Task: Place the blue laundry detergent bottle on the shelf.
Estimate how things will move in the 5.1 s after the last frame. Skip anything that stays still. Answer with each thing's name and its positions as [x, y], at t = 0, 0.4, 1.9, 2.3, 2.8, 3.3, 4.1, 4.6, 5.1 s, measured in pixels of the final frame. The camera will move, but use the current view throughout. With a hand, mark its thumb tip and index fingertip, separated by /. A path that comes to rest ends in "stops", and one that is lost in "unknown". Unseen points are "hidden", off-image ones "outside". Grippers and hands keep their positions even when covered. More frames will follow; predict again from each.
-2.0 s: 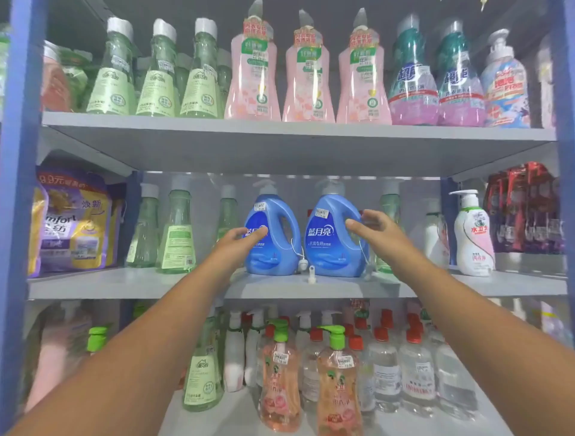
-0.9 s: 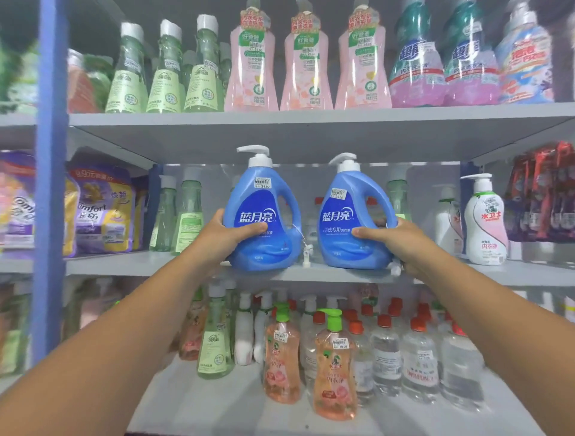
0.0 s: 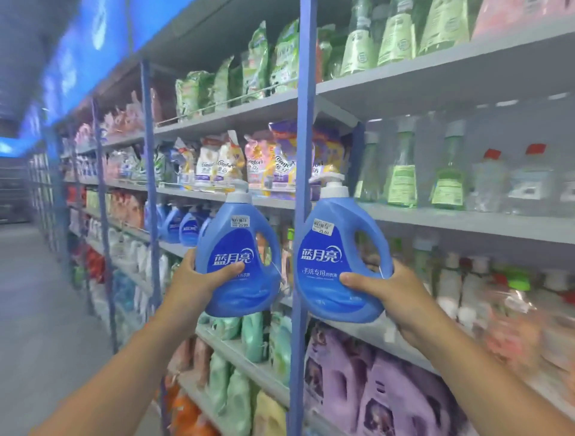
large blue pump detergent bottle: [239, 256] [150, 253] [214, 234] [215, 234] [222, 231] [230, 233] stops
large blue pump detergent bottle: [341, 256] [237, 262] [240, 246] [236, 243] stops
large blue pump detergent bottle: hidden hidden [174, 226] [174, 226] [174, 226] [174, 226] [185, 232] [191, 229] [193, 226]
large blue pump detergent bottle: hidden hidden hidden hidden hidden [168, 208] [168, 208] [192, 216] [202, 218]
left hand: [249, 269]/[226, 250] [156, 261]/[142, 247] [216, 242]/[212, 237] [203, 241]/[204, 235] [185, 230]/[183, 223] [182, 233]/[188, 226] [178, 229]/[182, 220] [195, 221]/[197, 227] [212, 224]/[212, 211]
right hand: [338, 283]/[346, 262] [223, 276]/[239, 265] [229, 253]/[239, 247] [228, 246]/[239, 242] [208, 239]/[218, 226] [184, 216]/[191, 216] [177, 218]/[188, 211] [187, 217]/[198, 214] [192, 216]/[204, 214]

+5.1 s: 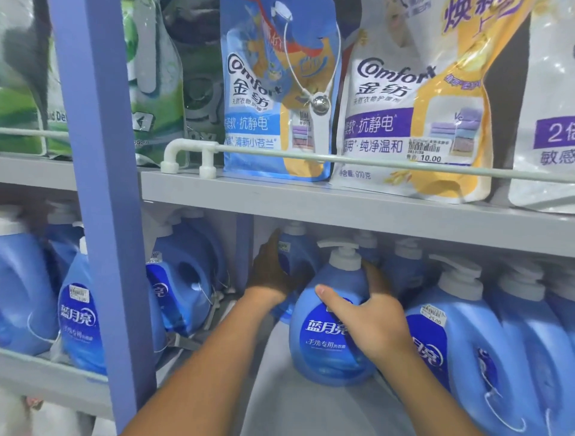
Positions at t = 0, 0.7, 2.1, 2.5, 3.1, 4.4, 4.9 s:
large blue pump detergent bottle: [460, 351] [460, 351] [460, 351] [460, 351] [386, 365] [271, 299] [285, 301]
large blue pump detergent bottle: [332, 322] [302, 308] [275, 283] [276, 280] [290, 287] hidden hidden
large blue pump detergent bottle: [527, 346] [527, 346] [527, 346] [527, 346] [527, 346] [527, 346] [495, 356]
large blue pump detergent bottle: [295, 265] [274, 257] hidden hidden hidden hidden hidden
large blue pump detergent bottle: [367, 252] [367, 252] hidden [352, 273] [352, 273] hidden hidden
large blue pump detergent bottle: [404, 272] [404, 272] [404, 272] [404, 272] [404, 272] [353, 295] [353, 286]
left hand: [310, 273]/[279, 229] [249, 256]/[248, 262] [281, 306]/[247, 274] [287, 292]/[260, 278] [385, 378]/[350, 303] [269, 312]/[232, 276] [346, 346]/[335, 317]
right hand: [320, 281]/[352, 266] [299, 288]/[324, 259] unknown

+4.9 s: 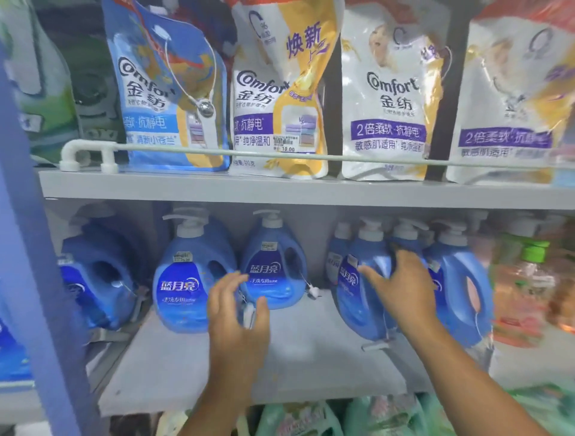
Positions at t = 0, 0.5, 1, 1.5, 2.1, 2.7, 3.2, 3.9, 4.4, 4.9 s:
large blue pump detergent bottle: [406, 247] [406, 247] [406, 247] [406, 247] [406, 247] [406, 247] [366, 298] [284, 304] stops
large blue pump detergent bottle: [460, 286] [467, 283] [477, 279] [441, 306] [317, 316] [261, 261] stops
large blue pump detergent bottle: [364, 286] [357, 299] [325, 302] [254, 315] [203, 320] [197, 303] [196, 303] [193, 304] stops
left hand: [257, 299]/[246, 278] [369, 308]/[326, 265] [336, 311]/[298, 273] [255, 323]/[230, 281] [201, 328]/[171, 290] [208, 339]/[153, 290] [202, 333]/[153, 297] [180, 303]/[163, 277] [144, 292]/[149, 278] [141, 293]/[163, 281]
right hand: [363, 267]/[388, 253] [424, 254]/[427, 254] [423, 252]/[420, 258] [440, 293]/[446, 266] [329, 330]/[349, 290] [314, 276]/[319, 260] [356, 255]/[374, 267] [264, 296]/[302, 250] [340, 250]/[337, 261] [302, 267]/[299, 283]

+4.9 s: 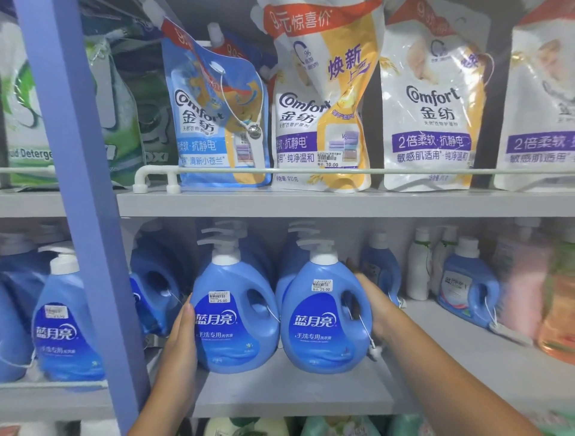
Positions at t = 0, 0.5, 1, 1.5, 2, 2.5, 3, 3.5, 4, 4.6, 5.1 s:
small blue capped detergent bottle: [380, 267] [380, 267] [380, 267] [380, 267] [380, 267] [387, 263] [383, 279] [400, 296] [394, 271] [425, 286] [425, 286]
small blue capped detergent bottle: [468, 285] [468, 285] [468, 285] [468, 285] [468, 285] [463, 274] [467, 296] [467, 317] [433, 317] stops
left hand: [192, 302]/[209, 291] [193, 300]/[208, 294] [194, 301]/[209, 294] [211, 307]/[200, 291] [228, 316]/[190, 293] [426, 277]/[414, 277] [409, 253]/[386, 259] [425, 282]/[405, 267] [397, 277]/[407, 277] [426, 328]/[410, 305] [423, 327]/[408, 303]
right hand: [340, 278]/[339, 294] [342, 253]/[337, 270] [339, 227]/[320, 250] [319, 325]/[340, 278] [346, 318]/[357, 283] [450, 270]/[455, 289] [462, 289]/[464, 288] [470, 314]/[472, 299] [439, 315]/[436, 296] [444, 326]/[440, 300] [446, 328]/[442, 305]

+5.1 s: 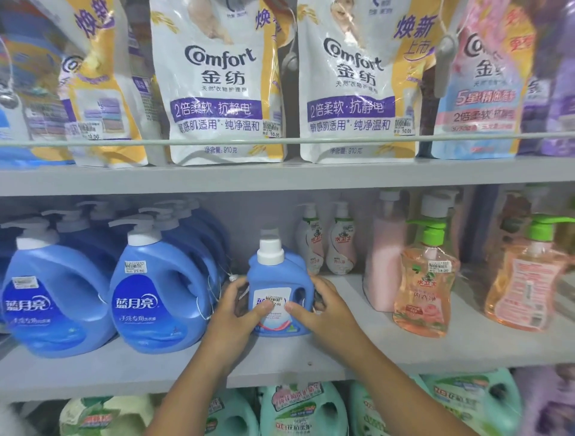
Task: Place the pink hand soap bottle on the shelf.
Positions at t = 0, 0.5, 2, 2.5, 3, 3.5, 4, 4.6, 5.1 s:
pink hand soap bottle with green pump: [425, 286] [425, 286] [478, 318] outside outside [540, 249] [527, 253] stops
pink hand soap bottle with green pump: [526, 280] [526, 280] outside outside outside outside outside stops
left hand: [269, 304]/[260, 281] [280, 309]/[264, 285] outside/[532, 308] outside outside outside outside outside outside
right hand: [288, 304]/[292, 282] [339, 319]/[347, 296] outside outside outside outside outside outside/[574, 207] outside

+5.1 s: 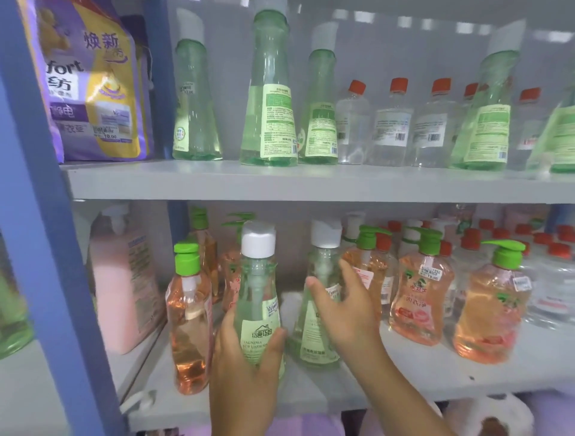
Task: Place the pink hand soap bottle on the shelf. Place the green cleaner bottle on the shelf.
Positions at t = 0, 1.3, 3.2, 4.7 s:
green cleaner bottle with white cap: [258, 310] [391, 81] [378, 109] [378, 109]
green cleaner bottle with white cap: [321, 297] [443, 103] [442, 98] [442, 98]
green cleaner bottle with white cap: [194, 94] [194, 94] [190, 114] [193, 109]
green cleaner bottle with white cap: [270, 85] [270, 85] [246, 108] [245, 108]
left hand: [287, 332]/[248, 297] [426, 107]/[387, 107] [196, 78]/[172, 75] [201, 86]/[190, 85]
right hand: [307, 275]/[326, 259] [467, 60]/[462, 75] [234, 74]/[258, 82] [231, 87]/[242, 93]

